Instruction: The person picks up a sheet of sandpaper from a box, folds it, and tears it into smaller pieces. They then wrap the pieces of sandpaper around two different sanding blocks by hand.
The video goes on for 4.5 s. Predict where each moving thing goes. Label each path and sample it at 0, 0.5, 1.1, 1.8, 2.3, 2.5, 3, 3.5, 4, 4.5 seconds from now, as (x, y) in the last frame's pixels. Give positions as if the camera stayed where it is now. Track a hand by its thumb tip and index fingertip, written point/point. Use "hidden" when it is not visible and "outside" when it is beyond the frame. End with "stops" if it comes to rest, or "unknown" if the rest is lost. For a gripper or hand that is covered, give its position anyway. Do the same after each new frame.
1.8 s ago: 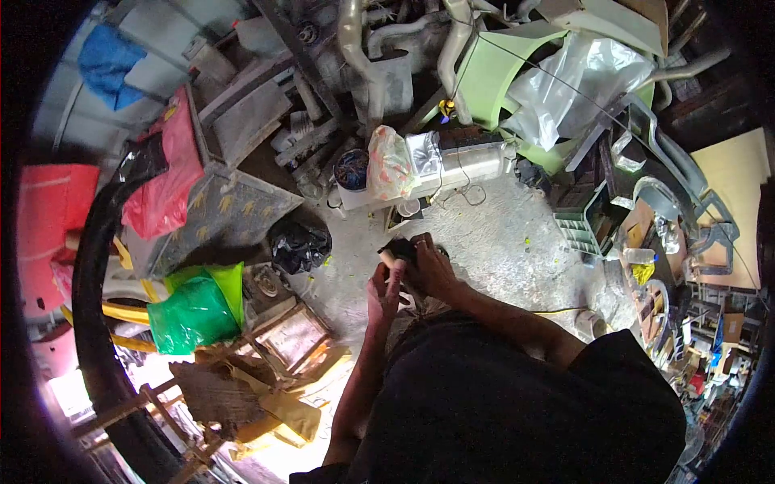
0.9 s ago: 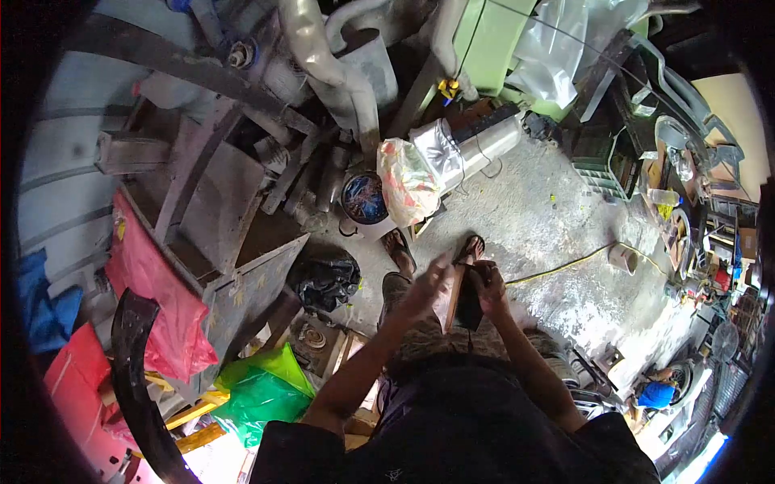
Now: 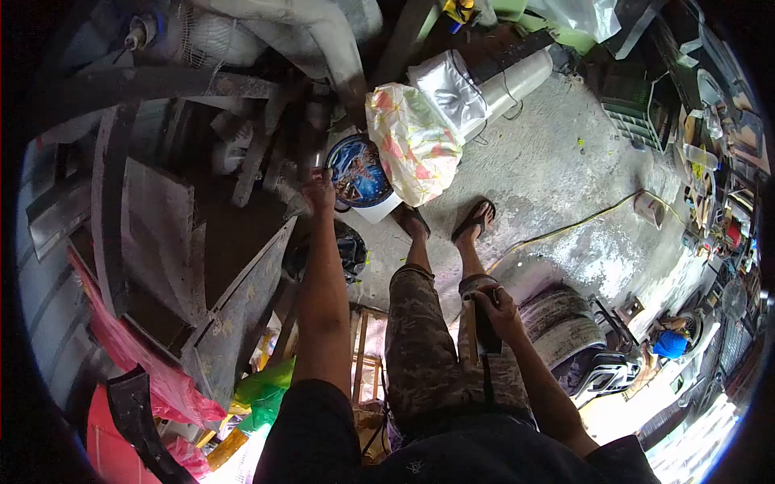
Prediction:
large curled yellow-backed sandpaper sheet: (481, 327) (472, 323) (469, 321) (467, 326) (467, 286) (468, 280) (478, 306) (471, 312) (465, 312) (464, 313)
round blue patterned tin lid: (358, 171) (374, 191) (390, 169) (401, 161) (393, 203) (401, 224) (441, 247) (435, 260) (422, 261) (419, 261)
left hand: (331, 166)/(321, 167) (379, 204)/(369, 201) (417, 181)/(403, 182) (433, 169)/(418, 165) (415, 204)/(403, 202) (405, 227)/(393, 225) (378, 189)/(377, 188) (391, 172)/(385, 168) (360, 183)/(350, 174) (352, 165)/(347, 143)
right hand: (480, 292)/(482, 287) (462, 286)/(465, 282) (459, 284)/(462, 279) (460, 291)/(460, 287) (458, 253)/(452, 245) (455, 247)/(435, 243) (465, 269)/(452, 269) (454, 287)/(449, 281) (440, 291)/(438, 278) (440, 293)/(435, 277)

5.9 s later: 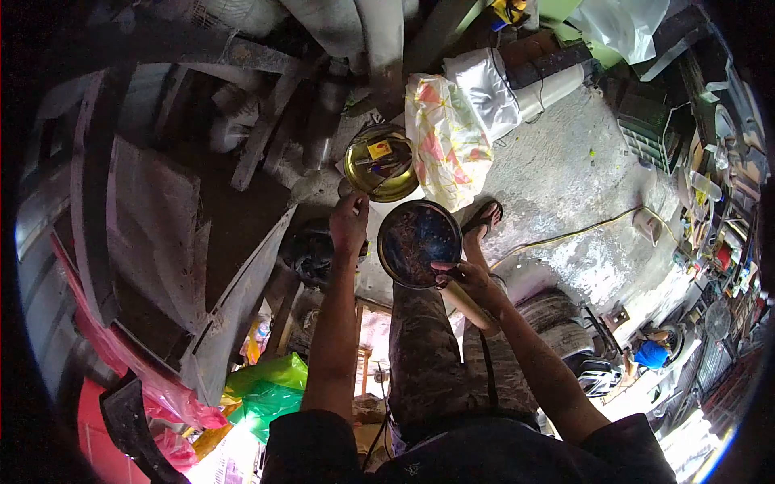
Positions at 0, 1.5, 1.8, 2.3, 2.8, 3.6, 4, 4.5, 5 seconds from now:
large curled yellow-backed sandpaper sheet: (467, 305) (458, 302) (446, 274) (426, 236) (463, 245) (435, 240) (426, 230) (446, 281) (470, 304)
round blue patterned tin lid: (419, 243) (418, 243) (395, 211) (374, 172) (385, 163) stops
left hand: (367, 196)/(362, 193) (376, 170)/(370, 161) (346, 183)/(343, 178) (331, 146)/(329, 143) (346, 133)/(345, 127) (336, 144)/(334, 138) (343, 157)/(344, 153) (400, 155)/(396, 150) (407, 187)/(399, 185)
right hand: (444, 282)/(436, 268) (435, 278)/(429, 262) (417, 249)/(408, 229) (402, 201)/(400, 185) (449, 204)/(461, 176) (415, 209)/(411, 190) (419, 195)/(416, 184) (431, 255)/(431, 250) (467, 270)/(465, 264)

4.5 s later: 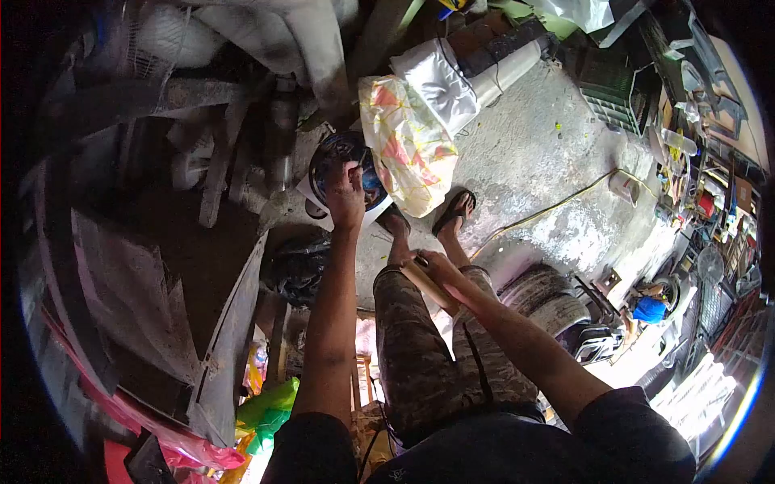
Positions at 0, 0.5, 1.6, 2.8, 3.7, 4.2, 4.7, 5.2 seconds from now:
large curled yellow-backed sandpaper sheet: (429, 284) (450, 304) (580, 367) (503, 263) (517, 206) (545, 194) (564, 224) (566, 235)
stack of round sanding discs: hidden hidden (424, 151) (424, 151) (420, 160) (448, 164) (461, 168) (458, 171)
left hand: (359, 167)/(354, 162) (371, 200)/(363, 199) (604, 372)/(578, 363) (444, 168)/(443, 174) (404, 163)/(390, 169) (436, 184)/(436, 189) (457, 161)/(450, 149) (449, 175)/(438, 157)
right hand: (409, 261)/(409, 256) (447, 272)/(444, 266) (615, 356)/(608, 336) (523, 242)/(521, 238) (535, 188)/(532, 183) (560, 187)/(562, 181) (573, 217)/(577, 213) (575, 231)/(579, 228)

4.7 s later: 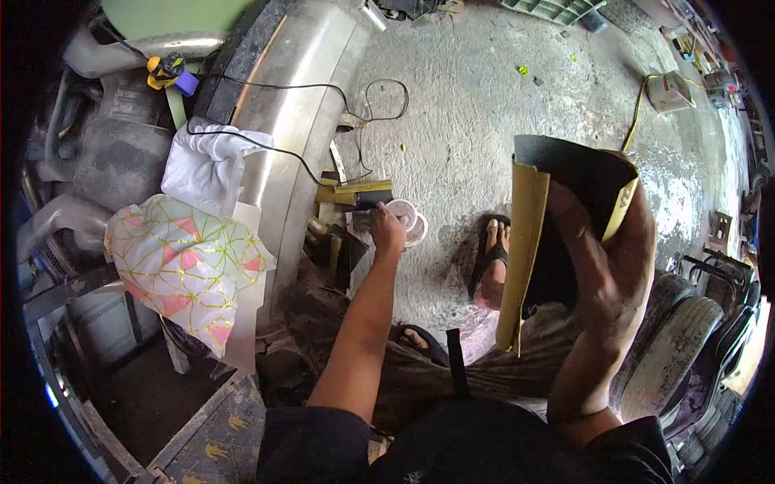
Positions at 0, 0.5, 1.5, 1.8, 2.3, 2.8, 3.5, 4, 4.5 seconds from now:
large curled yellow-backed sandpaper sheet: (551, 236) (583, 262) (608, 287) (616, 292) (597, 289) (589, 290) (437, 238) (409, 240) (409, 240)
stack of round sanding discs: (406, 221) (403, 228) (427, 212) (417, 114) (411, 101) stops
small curled yellow-and-black sandpaper piece: (357, 192) (357, 192) (357, 192) (357, 192) (357, 192) (355, 192) (350, 192) (359, 258) (359, 189)
left hand: (403, 214)/(382, 205) (406, 238)/(374, 224) (426, 211)/(414, 200) (419, 155)/(409, 163) (366, 215)/(364, 214) (376, 192)/(375, 184) (356, 173)/(354, 170) (343, 199)/(345, 183) (304, 207)/(294, 170)
right hand: (551, 193)/(568, 167) (593, 240)/(611, 212) (618, 263)/(633, 239) (632, 273)/(647, 242) (605, 268)/(625, 228) (598, 268)/(617, 233) (430, 222)/(461, 198) (382, 257)/(396, 175) (383, 252)/(401, 196)

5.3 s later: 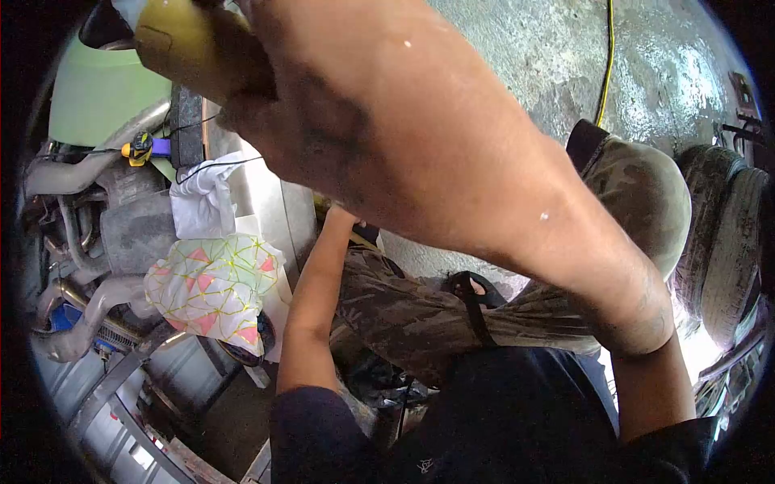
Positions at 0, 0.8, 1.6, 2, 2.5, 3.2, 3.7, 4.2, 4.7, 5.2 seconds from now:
small curled yellow-and-black sandpaper piece: (194, 46) (234, 91) (282, 163) (365, 134) (421, 188) stops
flat dark grey sandpaper piece: (363, 231) (306, 169) (297, 187) (283, 175) (285, 190) (347, 193) (278, 68) (237, 140) (345, 116) (275, 123)
yellow printed sandpaper piece: hidden hidden hidden hidden hidden (312, 217) (298, 148) (227, 256) (293, 196) (299, 155)
left hand: (379, 198)/(366, 174) (294, 160)/(286, 149) (325, 165)/(318, 150) (286, 171)/(283, 160) (288, 176)/(291, 167) (358, 189)/(344, 183) (332, 156)/(314, 148) (365, 176)/(360, 169) (304, 172)/(294, 133) (307, 151)/(299, 134)
right hand: (268, 76)/(258, 29) (293, 110)/(267, 57) (312, 194)/(318, 158) (381, 113)/(381, 106) (399, 173)/(426, 147) (318, 146)/(334, 125) (330, 63)/(351, 50) (282, 112)/(309, 72) (337, 88)/(368, 74) (312, 151)/(331, 101)

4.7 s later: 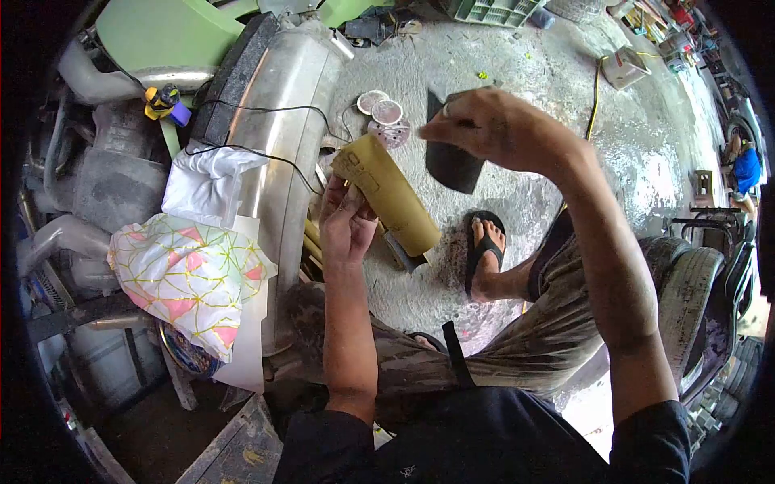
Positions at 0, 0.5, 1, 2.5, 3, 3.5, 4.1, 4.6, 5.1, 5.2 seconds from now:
flat dark grey sandpaper piece: (453, 151) (409, 129) (398, 112) (421, 183) (412, 161) (387, 169) (396, 165) (410, 158) (445, 206) (446, 206)
yellow printed sandpaper piece: (385, 194) (382, 167) (361, 166) (369, 179) (333, 191) (350, 183) (351, 185) (350, 188) (412, 220) (411, 220)
left hand: (351, 188)/(349, 154) (358, 172)/(352, 156) (345, 177)/(326, 152) (358, 173)/(344, 159) (319, 180)/(306, 158) (373, 188)/(356, 179) (339, 175)/(329, 162) (330, 175)/(320, 163) (402, 202)/(391, 189) (400, 201)/(389, 188)
right hand: (433, 131)/(443, 131) (393, 169)/(406, 139) (397, 129)/(406, 122) (398, 139)/(394, 153) (409, 127)/(418, 140) (388, 145)/(411, 160) (386, 132)/(382, 150) (391, 127)/(397, 131) (393, 168)/(392, 167) (391, 166)/(392, 167)

